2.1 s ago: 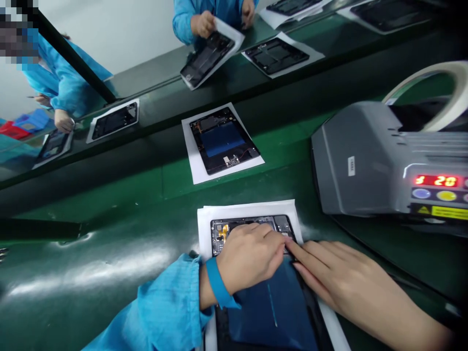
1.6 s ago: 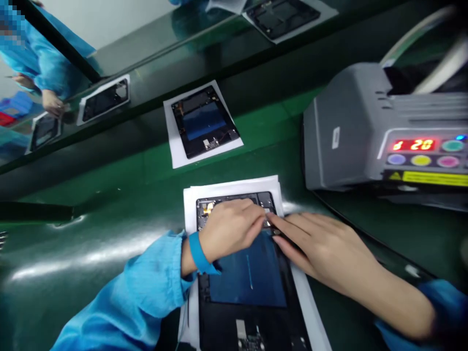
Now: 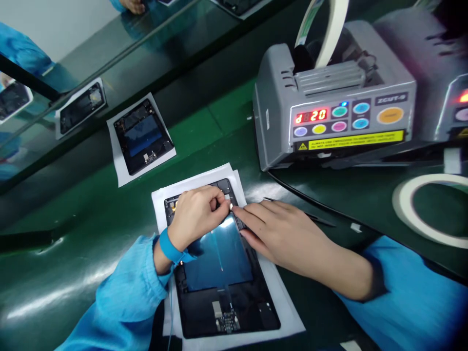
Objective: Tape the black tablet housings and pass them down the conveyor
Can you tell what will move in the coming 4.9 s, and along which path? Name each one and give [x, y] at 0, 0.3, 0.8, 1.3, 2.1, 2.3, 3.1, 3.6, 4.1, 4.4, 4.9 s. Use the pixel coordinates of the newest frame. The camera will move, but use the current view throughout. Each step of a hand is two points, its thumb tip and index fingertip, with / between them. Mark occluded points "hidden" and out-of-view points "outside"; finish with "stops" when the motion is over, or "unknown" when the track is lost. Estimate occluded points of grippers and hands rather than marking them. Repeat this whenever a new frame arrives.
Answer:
black tablet housing on stacked paper sheets: [216, 253] [216, 253] [216, 253] [216, 253] [216, 253] [216, 253] [216, 253] [216, 253] [216, 253] [229, 333] [121, 346]
black tablet housing on paper sheet: [142, 136] [142, 136] [142, 136] [142, 136] [142, 136] [142, 136] [142, 136] [66, 180] [191, 244] [210, 235] [130, 271]
strip of white tape: [453, 162] [453, 162] [453, 162] [443, 164] [157, 208] [157, 210] [160, 214] [161, 221] hidden hidden hidden
left hand: [224, 202]/[220, 209] [226, 201]/[222, 209] [149, 251]/[151, 254] [158, 252]/[160, 252] [176, 241]/[176, 216] [176, 241]/[176, 216] [156, 223]/[152, 203] [95, 198]/[99, 199] [143, 320]/[150, 289] [145, 298]/[160, 274] [101, 311]/[123, 271]
right hand: [244, 228]/[233, 209] [244, 229]/[234, 210] [261, 219]/[255, 210] [436, 178]/[430, 162] [176, 206]/[175, 204] [178, 207]/[177, 206] [183, 215]/[177, 210] [185, 255]/[171, 246] [229, 244]/[223, 229] [254, 245]/[246, 241] [182, 267]/[168, 255]

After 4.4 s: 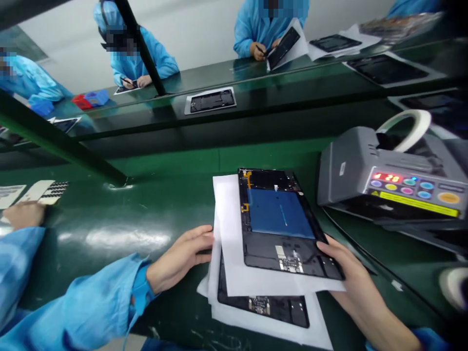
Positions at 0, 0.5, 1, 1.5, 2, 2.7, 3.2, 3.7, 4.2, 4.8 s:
black tablet housing on stacked paper sheets: [262, 304] [172, 268] [113, 226] [114, 221] stops
black tablet housing on paper sheet: [280, 218] [224, 212] [263, 223] [257, 244] [250, 260] stops
strip of white tape: hidden hidden hidden hidden outside outside outside [323, 218] [223, 206] [221, 207]
left hand: [216, 238]/[223, 231] [177, 233]/[182, 220] [100, 214]/[102, 216] [193, 218]/[196, 198] [212, 194]/[214, 200] [277, 192]/[275, 196] [201, 233]/[202, 227] [222, 228]/[224, 218] stops
right hand: [314, 241]/[305, 237] [249, 231]/[233, 221] [285, 249]/[277, 229] [296, 246]/[282, 225] [293, 241]/[272, 226] [297, 304]/[285, 258] outside unknown

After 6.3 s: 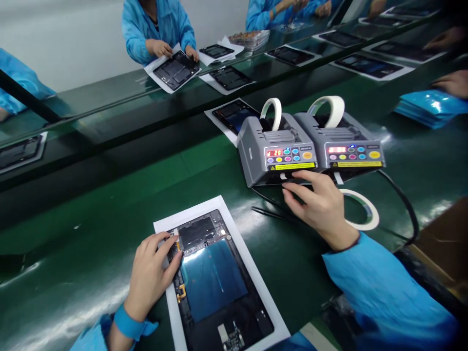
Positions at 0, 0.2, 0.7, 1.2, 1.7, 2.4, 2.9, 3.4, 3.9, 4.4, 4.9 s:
small piece of white tape: [283, 176] [283, 177] [284, 186] [232, 231] [225, 235] [225, 240] [226, 241] [224, 239] [220, 228] stops
left hand: [177, 250]/[177, 238] [177, 251]/[178, 238] [177, 252]/[179, 239] [208, 249]/[205, 240] [219, 235]/[219, 237] stops
right hand: [287, 191]/[283, 182] [288, 187]/[284, 179] [287, 192]/[286, 192] [238, 233]/[236, 236] [231, 237]/[224, 229] [231, 241]/[223, 229] [231, 242]/[224, 231] [231, 243]/[225, 235] [227, 229]/[223, 224] [226, 228]/[225, 226] [225, 229]/[225, 228]

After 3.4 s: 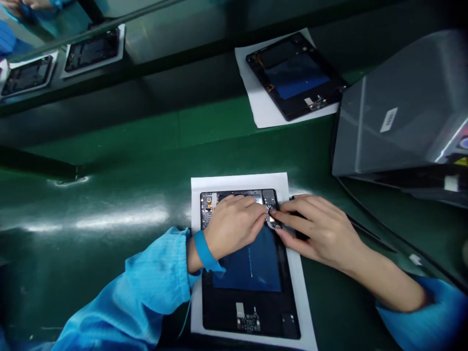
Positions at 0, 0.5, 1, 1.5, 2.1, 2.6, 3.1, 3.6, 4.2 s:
black tablet housing on paper sheet: [246, 259] [246, 259] [246, 259] [246, 259] [246, 259] [246, 259] [246, 259] [246, 259] [243, 272]
small piece of white tape: [271, 220] [274, 207] [272, 206] [272, 205] [270, 206] [269, 207] [271, 206] [272, 211] [269, 218]
left hand: [268, 215]/[262, 217] [264, 214]/[261, 215] [265, 212]/[262, 216] [265, 212]/[262, 216] [265, 214]/[262, 217] [265, 213]/[261, 217] [264, 212]/[262, 216] [246, 170]/[239, 167] [195, 274]/[200, 272]
right hand: [278, 227]/[273, 216] [282, 212]/[278, 203] [279, 208]/[277, 206] [277, 209]/[276, 208] [281, 212]/[276, 209] [282, 211]/[276, 210] [282, 226]/[270, 214] [285, 236]/[274, 227] [286, 235]/[278, 219]

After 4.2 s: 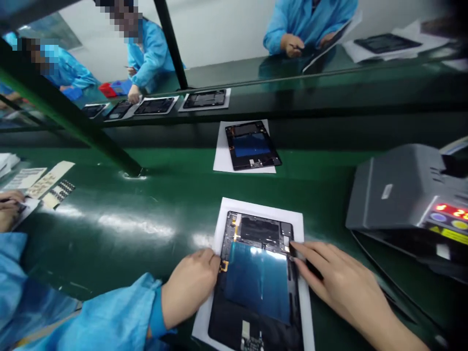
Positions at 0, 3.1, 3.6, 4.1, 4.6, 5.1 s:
black tablet housing on paper sheet: [256, 281] [152, 204] stops
black tablet housing on paper sheet: [251, 144] [289, 267] [278, 265] [278, 271] stops
small piece of white tape: hidden [369, 245] [304, 240] [285, 232] [311, 235] [312, 245]
left hand: [212, 271]/[215, 273] [273, 322]/[258, 316] [267, 253]/[252, 257] [266, 254]/[251, 258] [265, 255]/[250, 259] [302, 230]/[296, 227]
right hand: [301, 258]/[295, 245] [381, 250]/[376, 248] [314, 245]/[306, 241] [291, 235]/[288, 231] [318, 240]/[313, 234] [321, 247]/[315, 236]

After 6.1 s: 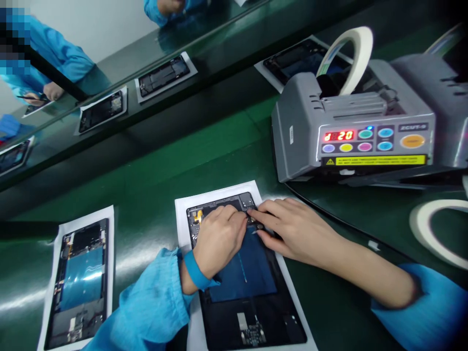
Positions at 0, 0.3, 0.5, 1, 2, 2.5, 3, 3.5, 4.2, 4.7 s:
small piece of white tape: [254, 231] [256, 232] [257, 231] [264, 214] [250, 205] [255, 211] [254, 211] [246, 207] [246, 207] hidden
strip of white tape: outside outside outside outside outside outside outside outside [331, 234] [240, 262]
right hand: [260, 227]/[248, 213] [260, 230]/[251, 218] [259, 229]/[251, 219] [265, 222]/[255, 213] [254, 208]/[250, 203] [250, 216]/[250, 214] [254, 230]/[248, 218] [392, 250]/[388, 230] unknown

